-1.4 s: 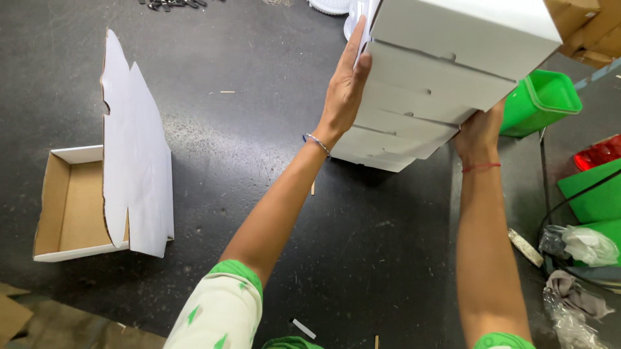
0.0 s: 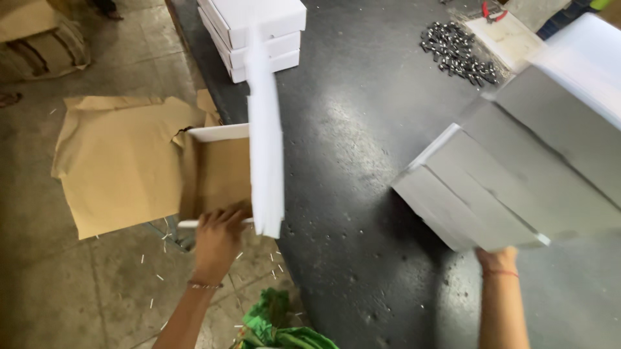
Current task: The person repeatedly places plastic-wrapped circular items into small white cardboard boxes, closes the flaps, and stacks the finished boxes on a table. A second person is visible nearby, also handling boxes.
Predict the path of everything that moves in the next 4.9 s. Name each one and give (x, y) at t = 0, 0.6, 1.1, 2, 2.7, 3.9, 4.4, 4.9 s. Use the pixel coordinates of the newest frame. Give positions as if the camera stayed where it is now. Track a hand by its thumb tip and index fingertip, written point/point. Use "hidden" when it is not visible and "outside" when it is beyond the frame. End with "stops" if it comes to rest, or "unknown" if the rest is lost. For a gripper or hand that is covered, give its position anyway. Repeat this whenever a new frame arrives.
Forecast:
stack of closed white boxes: (524, 160) (334, 55) (292, 82) stops
open white cardboard box: (236, 174) (127, 189) (303, 229) outside (444, 309) outside outside outside
left hand: (241, 226)/(245, 218) (178, 245)/(173, 234) (285, 307)/(291, 296) outside outside/(418, 342) outside outside outside
right hand: (504, 212)/(497, 202) (341, 103)/(342, 103) (373, 178)/(362, 170) outside outside outside outside unknown

